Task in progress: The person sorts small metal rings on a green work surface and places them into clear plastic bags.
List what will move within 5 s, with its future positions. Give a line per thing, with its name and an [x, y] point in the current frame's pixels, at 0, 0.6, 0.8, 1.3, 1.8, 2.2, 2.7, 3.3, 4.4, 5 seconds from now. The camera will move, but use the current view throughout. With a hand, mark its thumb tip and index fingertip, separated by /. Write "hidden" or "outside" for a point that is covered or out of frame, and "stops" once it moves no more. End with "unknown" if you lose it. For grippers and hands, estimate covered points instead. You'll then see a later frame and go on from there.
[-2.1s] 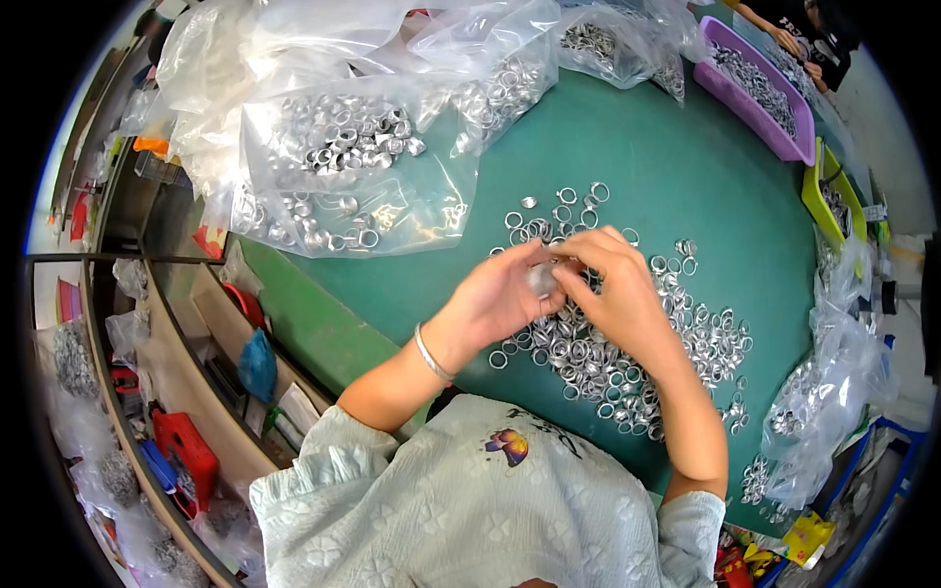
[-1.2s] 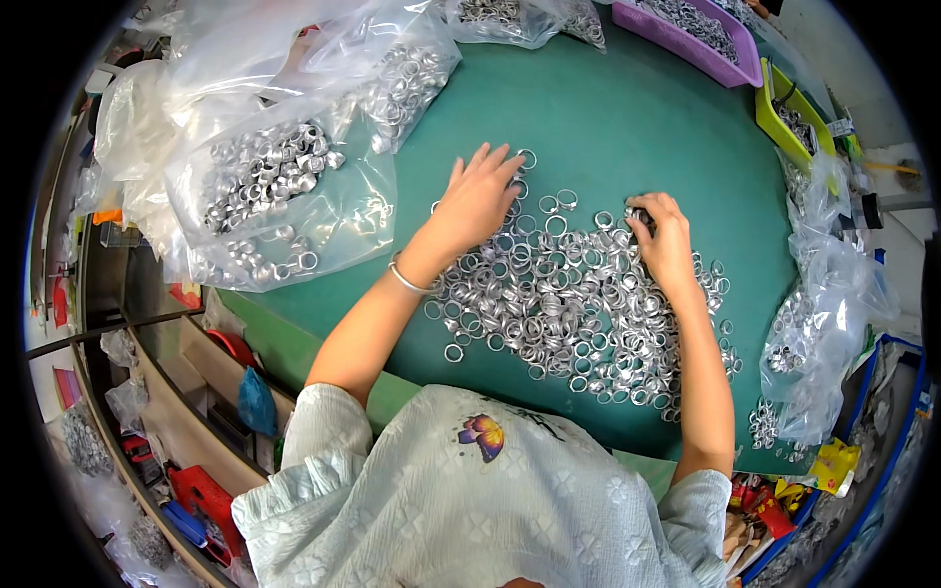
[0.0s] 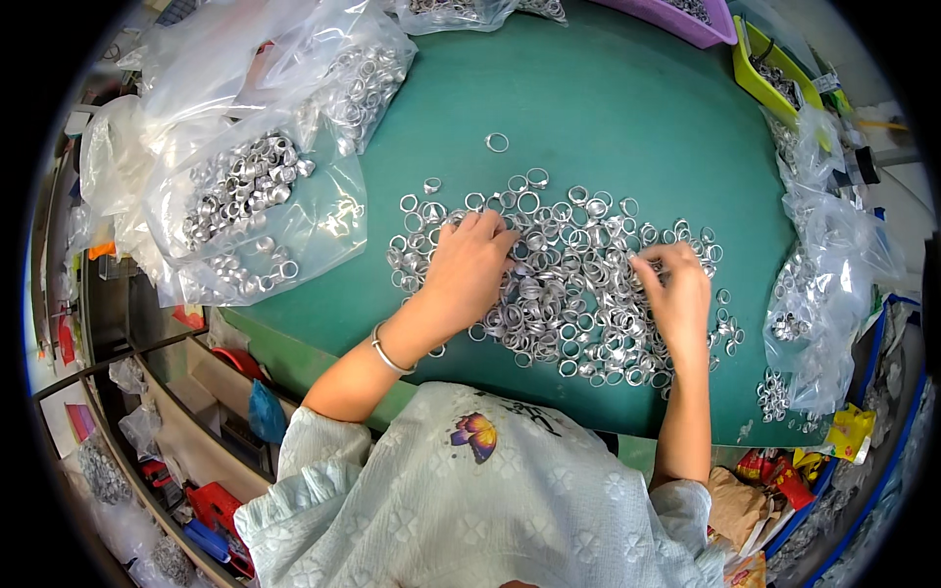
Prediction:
few wide silver rings: hidden [676, 250] [671, 225] [635, 231] [625, 236] [617, 241] [355, 141] [313, 171] stops
small handful of silver rings: hidden hidden hidden [497, 219] [561, 178] [520, 238] [513, 300] [532, 259] hidden hidden
left hand: [508, 266]/[514, 240] [509, 263]/[513, 242] [510, 261]/[524, 245] [508, 235]/[527, 208] [570, 180]/[574, 172] [524, 232]/[559, 214] [516, 293]/[537, 270] [513, 249]/[551, 229] [559, 227]/[572, 212] [530, 238]/[560, 223]
right hand: [644, 259]/[653, 255] [673, 240]/[668, 231] [679, 230]/[671, 203] [628, 227]/[638, 225] [597, 243]/[612, 239] [619, 237]/[620, 242] [348, 134]/[351, 153] [525, 277]/[545, 262] [649, 248]/[655, 245] [639, 238]/[641, 242]

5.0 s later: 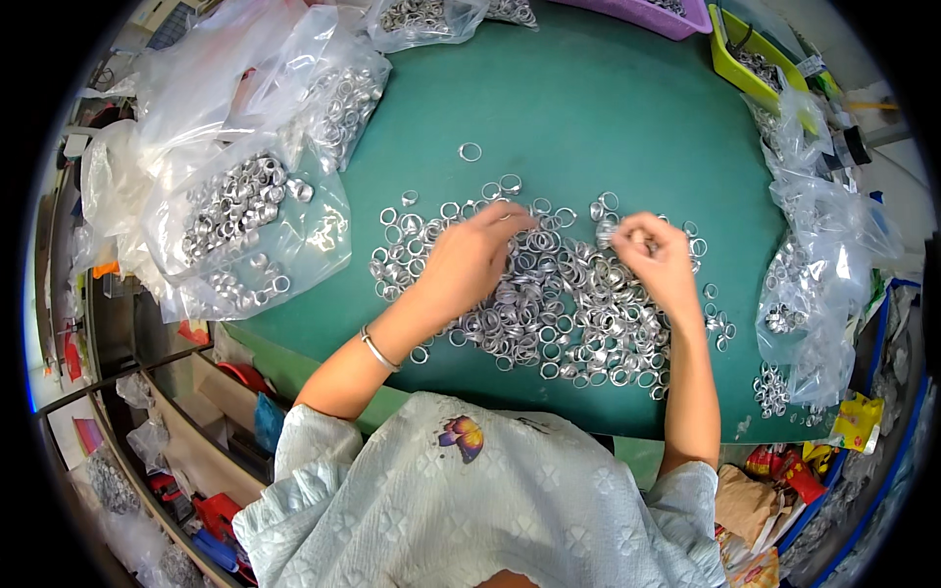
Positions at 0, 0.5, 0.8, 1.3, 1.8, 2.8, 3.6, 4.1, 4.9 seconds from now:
small handful of silver rings: hidden [513, 351] [495, 326] [511, 329] [845, 233] hidden hidden hidden hidden
left hand: [506, 243]/[534, 226] [530, 302]/[556, 338] [495, 281]/[543, 292] [513, 336]/[536, 299] [478, 264]/[509, 220] [555, 324]/[565, 308] [432, 359]/[412, 319] [455, 353]/[435, 314] [498, 336]/[511, 323]
right hand: [615, 237]/[619, 240] [582, 299]/[584, 296] [605, 265]/[582, 281] [525, 323]/[530, 313] [840, 222]/[847, 224] [582, 315]/[574, 300] [676, 287]/[648, 295] [579, 315]/[551, 326] [601, 335]/[623, 303]

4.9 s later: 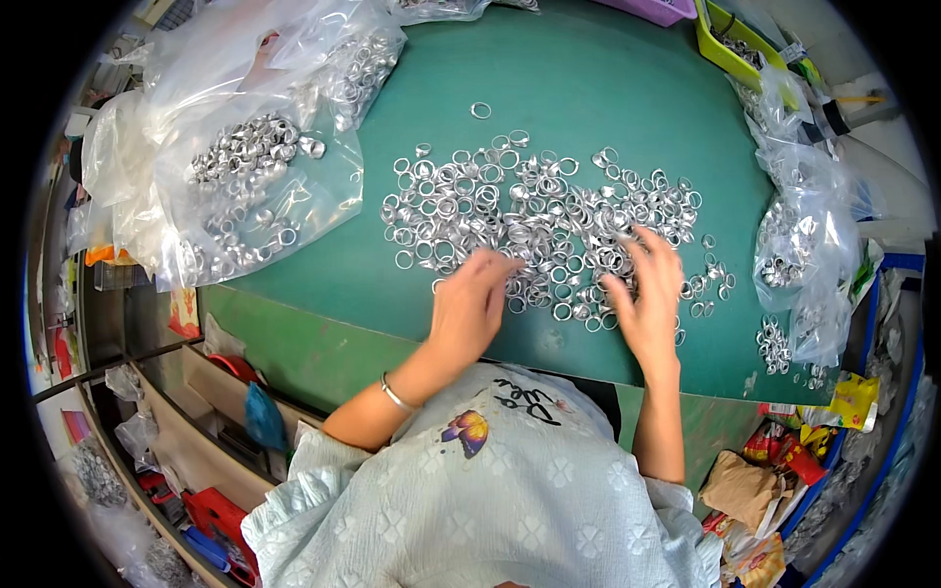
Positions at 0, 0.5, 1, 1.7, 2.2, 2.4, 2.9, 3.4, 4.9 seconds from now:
left hand: [508, 278]/[521, 264] [510, 229]/[517, 214] [566, 288]/[595, 277] [604, 286]/[613, 280] [590, 284]/[610, 263] [584, 296]/[609, 275] [567, 313]/[592, 294] [511, 285]/[524, 266] [476, 232]/[479, 218]
right hand: [608, 278]/[628, 244] [689, 271]/[695, 261] [672, 278]/[680, 271] [694, 259]/[697, 265] [674, 300]/[689, 288] [704, 290]/[707, 286] [662, 239]/[669, 224] [615, 237]/[626, 227] [530, 235]/[540, 226]

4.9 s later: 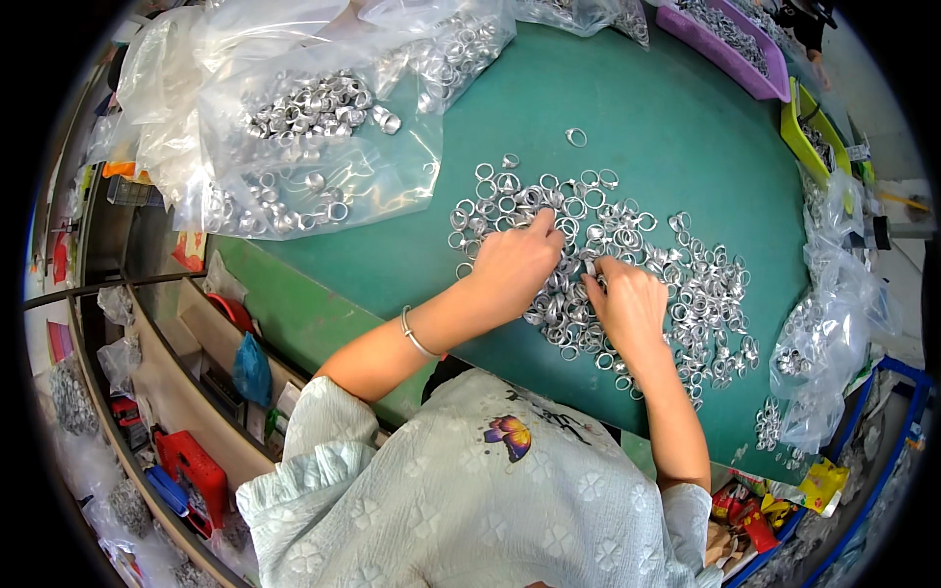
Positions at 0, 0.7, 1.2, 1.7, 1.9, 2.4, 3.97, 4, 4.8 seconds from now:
handful of silver rings: hidden [559, 269] [563, 300] [558, 302] [558, 305] [525, 322] [632, 347] [633, 356] hidden
left hand: [543, 260]/[550, 247] [559, 262]/[570, 254] [586, 313]/[599, 298] [587, 322]/[602, 286] [586, 325]/[604, 293] [538, 276]/[546, 307] [631, 364]/[661, 361] [634, 375]/[665, 378] [573, 321]/[599, 323]
right hand: [595, 278]/[606, 272] [606, 307]/[614, 280] [597, 318]/[603, 299] [592, 328]/[613, 290] [590, 328]/[611, 293] [613, 271]/[601, 264] [654, 315]/[625, 299] [657, 318]/[629, 305] [830, 340]/[836, 332]

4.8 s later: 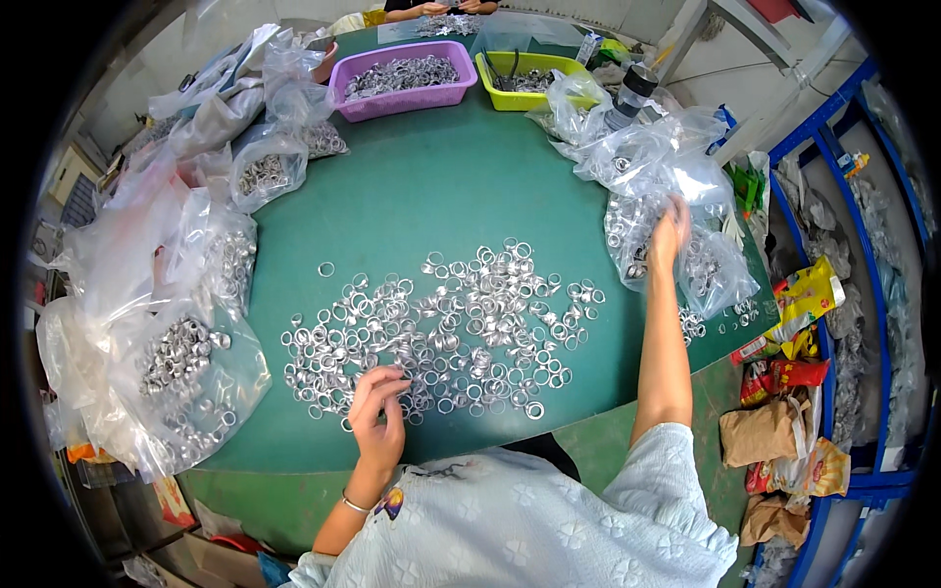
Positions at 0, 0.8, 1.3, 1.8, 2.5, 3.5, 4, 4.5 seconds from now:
clear plastic bag of metal rings: [638, 235] [641, 218] [645, 231] [659, 225] [673, 233] stops
empty clear plastic bag: hidden hidden hidden hidden hidden [102, 286] [127, 263] [127, 249]
left hand: [391, 395]/[404, 385] [405, 396]/[418, 386] [402, 400]/[415, 391] [403, 392]/[418, 383] [421, 383]/[434, 374] [89, 333]/[90, 319] [172, 274]/[145, 237] [131, 270]/[133, 247]
right hand: [669, 207]/[670, 195] [617, 232]/[657, 225] [653, 241]/[673, 227] [671, 169]/[665, 176] [646, 297]/[654, 280] [608, 244]/[604, 230] [534, 245]/[529, 230] [506, 239]/[508, 229]

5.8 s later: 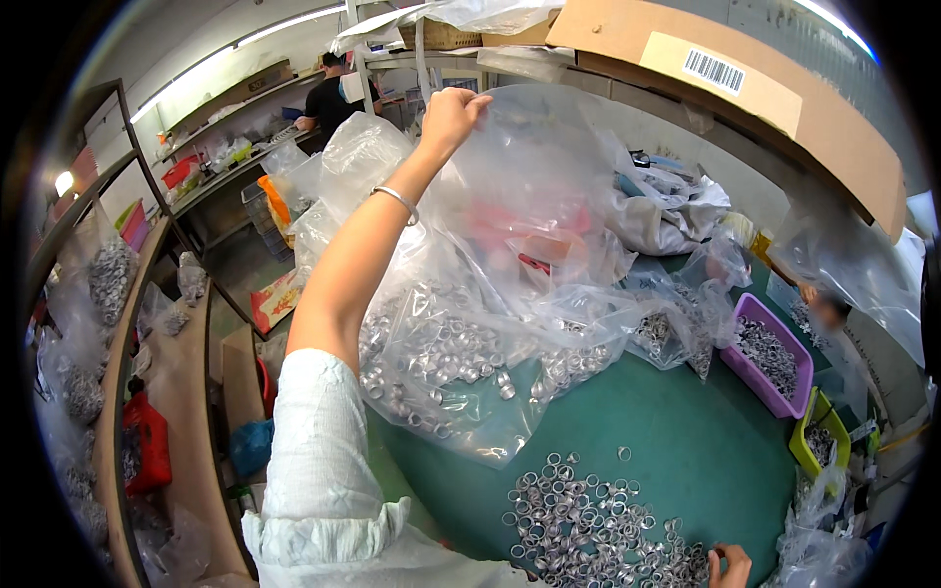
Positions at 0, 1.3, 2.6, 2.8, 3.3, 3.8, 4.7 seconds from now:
empty clear plastic bag: [526, 169] [734, 525] [746, 539] [786, 512] [761, 522] [738, 514] [786, 571]
left hand: [487, 99]/[478, 112] outside/[761, 574] [789, 450]/[787, 445] [827, 432]/[829, 422] [796, 475]/[796, 466] [807, 494]/[806, 485] outside
right hand: [717, 554]/[721, 551] [769, 570]/[754, 568] outside outside outside unknown

